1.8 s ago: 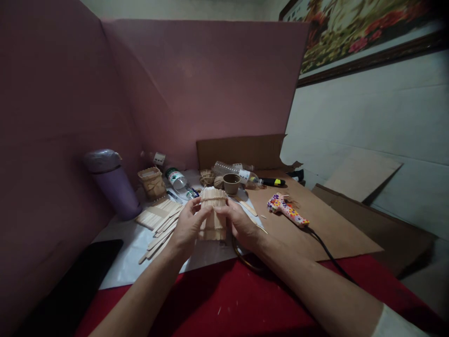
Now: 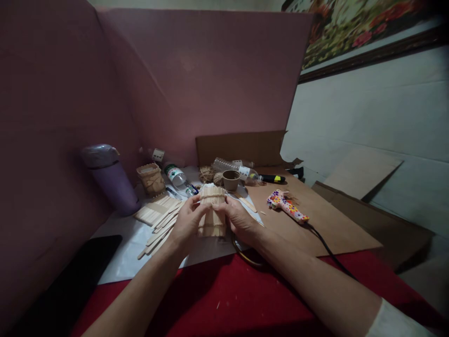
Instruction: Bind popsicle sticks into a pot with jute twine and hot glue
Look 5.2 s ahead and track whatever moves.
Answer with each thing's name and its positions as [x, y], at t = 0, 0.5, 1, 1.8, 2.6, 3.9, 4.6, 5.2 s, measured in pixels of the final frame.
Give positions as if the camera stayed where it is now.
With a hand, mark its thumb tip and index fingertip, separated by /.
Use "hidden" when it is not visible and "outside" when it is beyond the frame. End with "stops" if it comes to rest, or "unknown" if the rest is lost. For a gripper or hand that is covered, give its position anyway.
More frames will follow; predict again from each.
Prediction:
popsicle stick pot with twine bands: [212, 211] [211, 212] [212, 210] [213, 212] [201, 209] [198, 201] stops
gold-handled scissors: [237, 249] [237, 249] [237, 249] [237, 249] [237, 249] hidden [216, 213] [218, 216]
small popsicle stick piece: hidden hidden hidden [206, 202] hidden [190, 194] [197, 194] [198, 195]
left hand: [213, 202]/[207, 196] [212, 202]/[207, 196] [208, 202]/[208, 196] [210, 204]/[210, 204] [191, 196]/[190, 194] [191, 190]/[188, 189] [197, 190]/[195, 193] [200, 191]/[196, 195]
right hand: [212, 205]/[208, 196] [212, 206]/[207, 196] [213, 205]/[210, 195] [212, 207]/[210, 196] [209, 200]/[217, 187] unknown

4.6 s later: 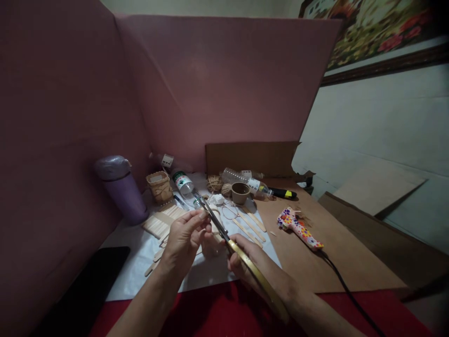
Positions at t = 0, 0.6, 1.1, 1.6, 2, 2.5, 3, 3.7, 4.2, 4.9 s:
gold-handled scissors: [230, 242] [231, 245] [231, 246] [235, 248] [234, 250] [234, 252] [235, 254] [238, 256] [240, 256] [244, 255]
small popsicle stick piece: [210, 216] [211, 218] [210, 219] [213, 219] [213, 220] [213, 221] [214, 222] [217, 224] hidden hidden
left hand: [210, 213]/[207, 214] [213, 215]/[208, 216] [213, 218]/[208, 219] [214, 215]/[213, 218] [217, 218]/[211, 222] [218, 221]/[211, 228] [218, 222]/[212, 228] [221, 224]/[213, 231] [220, 222]/[216, 228] [225, 231]/[223, 233]
right hand: [229, 253]/[228, 259] [230, 256]/[220, 254] [230, 262]/[218, 248] [229, 256]/[221, 261] [231, 264]/[220, 257] [230, 272]/[224, 259] [219, 282]/[224, 260] [227, 281]/[228, 263] unknown

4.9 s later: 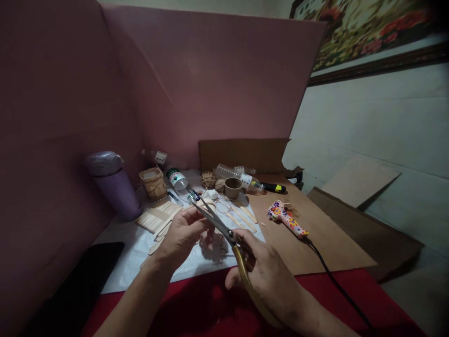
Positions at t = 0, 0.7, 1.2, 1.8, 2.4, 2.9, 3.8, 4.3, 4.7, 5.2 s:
gold-handled scissors: [235, 243] [234, 243] [233, 243] [234, 242] [244, 233] [246, 232] [231, 247] stops
small popsicle stick piece: hidden hidden hidden hidden hidden hidden [211, 220] [215, 219] [218, 225] [218, 225]
left hand: [217, 220]/[215, 223] [213, 220]/[213, 223] [213, 220]/[212, 224] [213, 222]/[210, 226] [213, 217]/[209, 222] [208, 211]/[202, 216] [211, 213]/[208, 215] [219, 215]/[215, 221] [220, 221]/[218, 227] [220, 218]/[216, 228]
right hand: [224, 274]/[227, 243] [225, 275]/[223, 230] [222, 277]/[221, 232] [223, 281]/[225, 231] [229, 250]/[231, 243] [256, 241]/[250, 238] [217, 221]/[214, 225] [214, 217]/[218, 224] [218, 219]/[221, 227] [220, 217]/[221, 225]

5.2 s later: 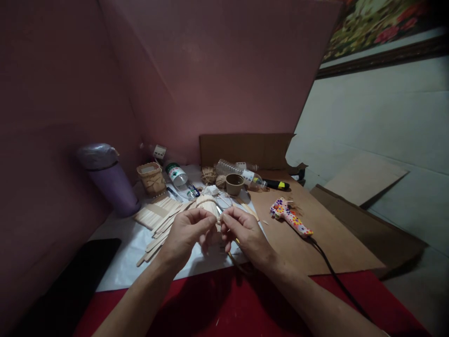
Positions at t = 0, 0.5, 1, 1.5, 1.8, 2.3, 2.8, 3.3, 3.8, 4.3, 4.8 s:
gold-handled scissors: [232, 245] [232, 245] [232, 245] [232, 245] [231, 232] [244, 233] [236, 255] [231, 251] [228, 248] stops
small popsicle stick piece: [218, 224] [219, 221] [220, 219] [218, 221] [209, 212] [210, 215] [211, 216] [210, 215] stops
left hand: [220, 216]/[216, 227] [220, 219]/[219, 223] [219, 221]/[225, 225] [220, 220]/[218, 224] [211, 209]/[206, 213] [212, 212]/[208, 214] [215, 214]/[210, 218] [215, 213]/[209, 215] stops
right hand: [220, 215]/[221, 224] [219, 216]/[222, 223] [220, 215]/[224, 225] [231, 214]/[230, 220] [245, 249]/[240, 242] [236, 250]/[240, 232] [238, 272]/[224, 256] [231, 272]/[220, 251] [220, 268]/[220, 251] [207, 265]/[215, 250] [206, 266]/[213, 250]

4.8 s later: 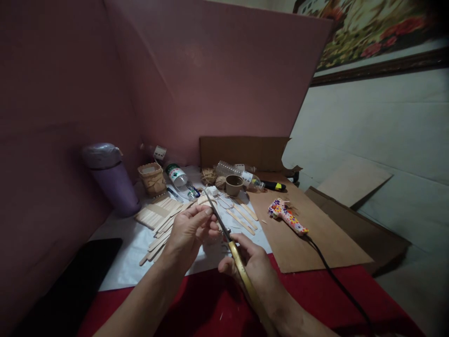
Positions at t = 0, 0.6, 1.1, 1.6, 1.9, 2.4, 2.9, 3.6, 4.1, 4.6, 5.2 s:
gold-handled scissors: [231, 244] [232, 241] [233, 242] [236, 241] [245, 226] [236, 231] [237, 246] stops
small popsicle stick piece: [211, 212] [211, 213] [213, 213] [217, 213] [215, 210] [215, 209] [215, 214] [216, 214] [203, 203] [204, 208] [208, 209]
left hand: [218, 210]/[211, 213] [219, 211]/[214, 212] [220, 212]/[216, 213] [221, 212]/[215, 214] [217, 208]/[212, 210] [218, 210]/[212, 203] [219, 210]/[215, 207] [220, 209]/[217, 214] [207, 203]/[202, 207] [209, 207]/[202, 211] [213, 207]/[207, 209]
right hand: [211, 262]/[216, 247] [218, 266]/[219, 238] [216, 268]/[220, 240] [220, 255]/[222, 238] [240, 233]/[244, 227] [241, 238]/[242, 233] [218, 215]/[216, 220] [214, 215]/[218, 222] [223, 205]/[222, 206] [206, 215]/[209, 210] [216, 219]/[210, 205]

